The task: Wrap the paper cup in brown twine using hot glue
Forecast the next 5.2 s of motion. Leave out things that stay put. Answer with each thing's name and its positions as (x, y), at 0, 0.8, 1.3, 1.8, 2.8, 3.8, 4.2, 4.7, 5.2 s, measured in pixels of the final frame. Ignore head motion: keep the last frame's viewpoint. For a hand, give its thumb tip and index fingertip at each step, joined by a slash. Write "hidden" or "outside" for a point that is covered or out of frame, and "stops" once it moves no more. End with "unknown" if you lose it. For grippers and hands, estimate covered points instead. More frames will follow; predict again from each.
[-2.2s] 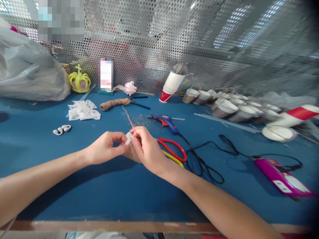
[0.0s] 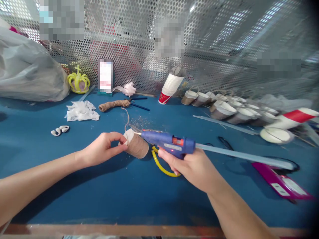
blue hot glue gun: (168, 142) (162, 155) (163, 157) (168, 150) (169, 147) (169, 145) (169, 148) (163, 158) (167, 154)
left hand: (128, 145)/(126, 147) (127, 145)/(127, 148) (127, 146)/(127, 148) (126, 146)/(125, 149) (125, 150)/(125, 153) stops
right hand: (160, 150)/(165, 160) (156, 159)/(157, 159) (158, 157)/(160, 162) (161, 156)/(159, 158) (162, 155)/(164, 162) (162, 152)/(173, 167) (162, 154)/(168, 165) (158, 162)/(161, 166) (160, 161)/(159, 163)

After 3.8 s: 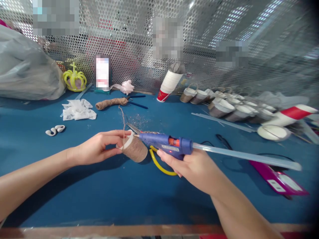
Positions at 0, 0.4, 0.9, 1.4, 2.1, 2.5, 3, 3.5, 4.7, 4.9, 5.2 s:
blue hot glue gun: (166, 143) (166, 146) (160, 157) (164, 152) (165, 140) (165, 140) (168, 144) (164, 154) (164, 137) (165, 139) (168, 141)
right hand: (159, 150)/(170, 166) (159, 153)/(166, 164) (156, 161)/(158, 165) (158, 159)/(157, 162) (159, 147)/(159, 154) (159, 149)/(161, 157) (159, 151)/(169, 166) (159, 161)/(156, 160) (157, 145)/(163, 156) (158, 147)/(164, 159) (158, 149)/(166, 162)

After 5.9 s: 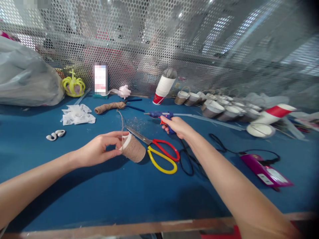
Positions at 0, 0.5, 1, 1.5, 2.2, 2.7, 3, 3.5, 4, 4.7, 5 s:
twine-wrapped paper cup: (133, 148) (133, 149) (131, 148) (132, 149) (132, 150) (133, 151) (133, 150) (131, 146) (127, 150) stops
blue hot glue gun: (163, 117) (159, 121) stops
right hand: (160, 117)/(162, 125) (134, 119)/(137, 128) (128, 122)/(128, 125) (131, 125)/(131, 129) (132, 127)/(133, 132) (130, 129)/(133, 134) (128, 130)/(132, 134) (130, 126)/(132, 132) (125, 134)/(127, 137) (126, 133)/(129, 136) (124, 135)/(127, 137)

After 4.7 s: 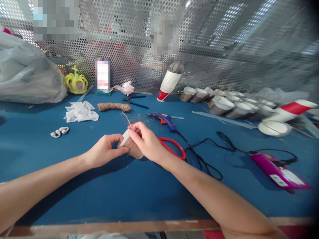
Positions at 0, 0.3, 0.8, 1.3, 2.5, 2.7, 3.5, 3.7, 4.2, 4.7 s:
twine-wrapped paper cup: (131, 145) (130, 147) (130, 149) (131, 150) (135, 148) (136, 151) (136, 150) (135, 150) (135, 147) (133, 145)
blue hot glue gun: (165, 119) (165, 119) (165, 119) (165, 119) (165, 119) (165, 119) (165, 119) (164, 117) (165, 113) (172, 136)
bundle of brown twine: (114, 107) (114, 107) (113, 106) (113, 106) (115, 99) stops
left hand: (128, 148)/(124, 150) (129, 147)/(127, 147) (128, 141)/(124, 148) (128, 142)/(125, 150) (130, 152)/(128, 152) (131, 152)/(130, 150) (131, 152)/(130, 144) (130, 155)/(129, 146) (127, 152)/(129, 145) (127, 151)/(130, 137)
right hand: (130, 130)/(133, 134) (128, 133)/(131, 135) (125, 133)/(129, 136) (123, 111)/(120, 116) (131, 130)/(127, 133) (128, 132)/(124, 135) (163, 113)/(162, 114) (163, 122)/(165, 121) (166, 122)/(165, 121) (162, 147)/(162, 153)

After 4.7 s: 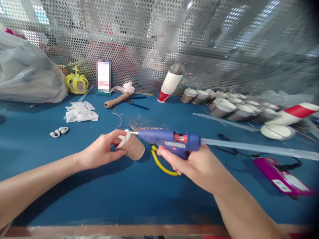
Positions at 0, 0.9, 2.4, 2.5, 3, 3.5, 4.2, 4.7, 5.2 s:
blue hot glue gun: (170, 139) (155, 154) (159, 146) (159, 148) (160, 146) (160, 148) (163, 140) (164, 140) (158, 151)
left hand: (126, 152)/(130, 138) (126, 152)/(130, 136) (124, 154)/(131, 137) (123, 155)/(130, 136) stops
right hand: (161, 149)/(161, 155) (154, 157)/(155, 161) (156, 156)/(153, 157) (156, 155)/(153, 156) (157, 157)/(154, 156) (157, 155)/(155, 158) (159, 150)/(160, 159) (159, 149)/(159, 157) (159, 161)/(154, 160)

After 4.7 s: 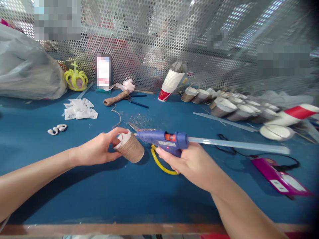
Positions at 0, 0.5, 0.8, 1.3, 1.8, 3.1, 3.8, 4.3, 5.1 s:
blue hot glue gun: (164, 139) (158, 150) (153, 155) (161, 147) (157, 151) (159, 148) (162, 144) (159, 137) (163, 115)
right hand: (158, 149)/(158, 156) (158, 160)/(153, 159) (154, 161)/(152, 161) (157, 155)/(155, 156) (156, 159)/(152, 160) (158, 159)/(151, 158) (158, 153)/(153, 154) (155, 145)/(156, 153) (159, 116)/(165, 122)

